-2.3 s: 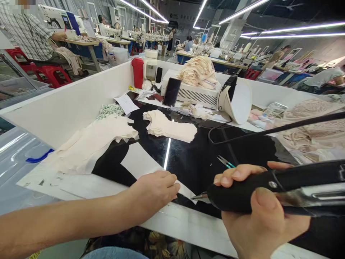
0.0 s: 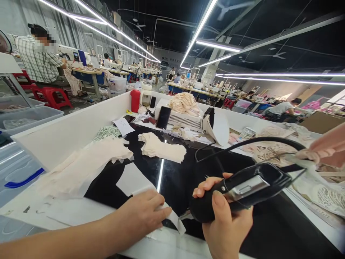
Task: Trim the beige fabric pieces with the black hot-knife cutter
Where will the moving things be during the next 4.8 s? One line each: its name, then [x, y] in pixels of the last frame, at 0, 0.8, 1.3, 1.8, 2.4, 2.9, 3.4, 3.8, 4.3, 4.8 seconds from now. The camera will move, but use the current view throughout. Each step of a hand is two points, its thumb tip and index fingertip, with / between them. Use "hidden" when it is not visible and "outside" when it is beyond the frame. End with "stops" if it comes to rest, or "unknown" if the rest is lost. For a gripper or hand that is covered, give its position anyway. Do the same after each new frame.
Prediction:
black hot-knife cutter: [245, 190] [244, 185] [233, 179] [227, 174] [220, 167] [215, 162] stops
left hand: [160, 224]/[165, 214] [166, 233]/[171, 217] [167, 235]/[172, 217] [169, 235]/[174, 217] [169, 237]/[173, 217] [167, 234]/[172, 217] [166, 234]/[171, 217] [164, 219]/[163, 210] [162, 224]/[162, 209] [162, 224]/[163, 210]
right hand: [211, 187]/[222, 178] [216, 178]/[229, 171] [205, 175]/[219, 169] [200, 171]/[212, 165] [194, 165]/[204, 160] [192, 162]/[199, 163] [190, 163]/[198, 158] [191, 165]/[199, 156] [189, 162]/[198, 157] [188, 163]/[196, 159]

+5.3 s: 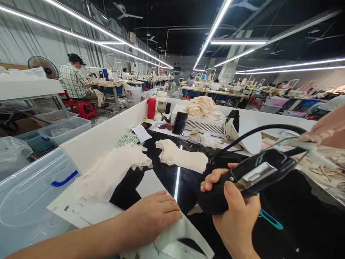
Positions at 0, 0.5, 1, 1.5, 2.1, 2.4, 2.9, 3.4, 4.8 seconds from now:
black hot-knife cutter: [247, 180] [271, 192] [301, 208] [300, 212] [300, 214] [296, 213] [287, 212] [276, 196] [265, 201]
beige fabric piece: [164, 209] [165, 212] [169, 226] [157, 218] [155, 215] [154, 215] [153, 217] [155, 218] [167, 256]
left hand: [173, 220]/[182, 221] [173, 208]/[169, 207] [171, 206]/[175, 215] [199, 253]/[197, 256] [197, 239]/[202, 239] [197, 241]/[200, 237] [195, 243]/[203, 238] [195, 240]/[204, 237] [193, 246]/[195, 234]
right hand: [218, 175]/[228, 169] [239, 182]/[249, 176] [265, 203]/[270, 189] [256, 206]/[264, 190] [258, 206]/[266, 193] [255, 206]/[266, 193] [256, 207]/[267, 191] [245, 189]/[258, 181] [243, 196]/[254, 183]

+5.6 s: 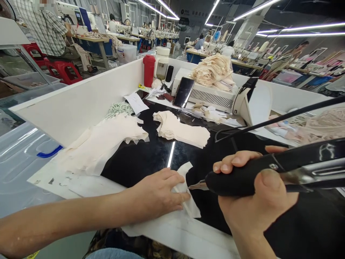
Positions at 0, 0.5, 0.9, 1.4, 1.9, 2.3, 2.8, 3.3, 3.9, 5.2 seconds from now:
black hot-knife cutter: [280, 170] [282, 172] [285, 175] [281, 175] [279, 175] [275, 169] [269, 162] [264, 152] [264, 147] outside
beige fabric piece: [162, 217] [164, 218] [159, 211] [159, 211] [158, 212] [158, 213] [159, 214] [160, 214] [162, 210] [192, 210]
left hand: [185, 206]/[188, 196] [180, 189]/[185, 190] [169, 169]/[181, 176] [170, 172]/[182, 179] [172, 207]/[184, 189] [174, 207]/[185, 190] [176, 208]/[187, 190] [177, 208]/[186, 190] [178, 209]/[185, 189] [184, 163]/[187, 171]
right hand: [251, 161]/[266, 151] [249, 163]/[266, 153] [253, 166]/[267, 155] [254, 165]/[268, 154] [254, 167]/[269, 156] [252, 158]/[268, 150] [242, 152]/[261, 145] [232, 144]/[255, 139] [229, 139]/[244, 137] [196, 171]/[171, 177]

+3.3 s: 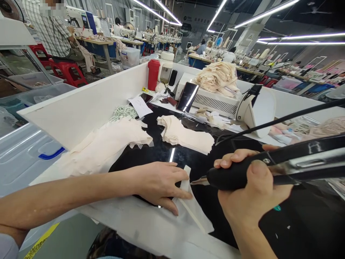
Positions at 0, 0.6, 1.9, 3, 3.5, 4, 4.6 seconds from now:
black hot-knife cutter: [278, 165] [281, 159] outside stops
beige fabric piece: [163, 223] [166, 218] [192, 214] [178, 160] [184, 136] [180, 136] [183, 137]
left hand: [181, 216]/[190, 198] [182, 218]/[189, 196] [192, 171]/[194, 179] [182, 140]/[173, 147] [174, 117]/[171, 120] [167, 110]/[164, 111] [173, 127]/[175, 124]
right hand: [243, 154]/[266, 149] [240, 148]/[253, 146] [206, 181]/[176, 184] [181, 146]/[180, 157] [200, 130]/[200, 131] [197, 137]/[195, 133] [191, 141]/[188, 140]

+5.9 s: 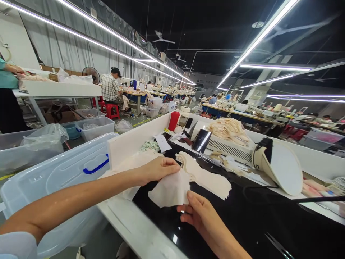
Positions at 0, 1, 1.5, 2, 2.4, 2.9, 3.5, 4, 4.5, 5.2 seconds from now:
black hot-knife cutter: [332, 241] [332, 241] [332, 241] [332, 241] outside [306, 201] [294, 193] [297, 195] [294, 190] [297, 195]
beige fabric piece: [171, 189] [203, 200] [195, 224] [184, 229] [187, 234] [183, 235] [178, 235] stops
left hand: [187, 169]/[176, 174] [183, 188]/[177, 191] [192, 221]/[193, 229] [193, 233]/[198, 245] [201, 242]/[205, 254] [215, 251]/[208, 256] [213, 251]/outside [215, 257]/[215, 252] outside/[216, 251] outside/[218, 244]
right hand: [184, 191]/[176, 198] [227, 202]/[220, 204] outside/[199, 249] outside outside [284, 199]/[299, 186] [282, 199]/[278, 187] [281, 196]/[272, 193] [282, 196]/[269, 191] [275, 198]/[270, 196]

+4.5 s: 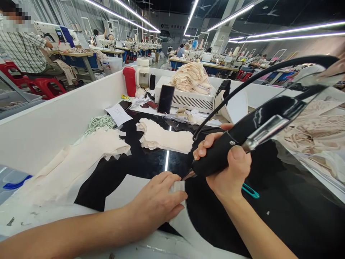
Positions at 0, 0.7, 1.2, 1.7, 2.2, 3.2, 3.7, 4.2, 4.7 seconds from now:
beige fabric piece: [148, 201] [148, 202] [147, 202] [148, 202] [148, 203] [149, 201] [149, 201] [149, 201] [148, 184]
left hand: [181, 205]/[182, 198] [181, 204]/[183, 193] [181, 200]/[179, 199] [180, 198]/[179, 197] [181, 198]/[181, 195] [180, 200]/[184, 192] [180, 201]/[183, 194] [179, 200]/[183, 193] [169, 176]/[171, 172]
right hand: [233, 143]/[221, 138] [226, 147]/[222, 142] [227, 147]/[222, 139] [227, 146]/[223, 134] [224, 148]/[224, 136] [217, 148]/[219, 136] [224, 147]/[227, 136] [217, 145]/[223, 137] [226, 153]/[241, 137]

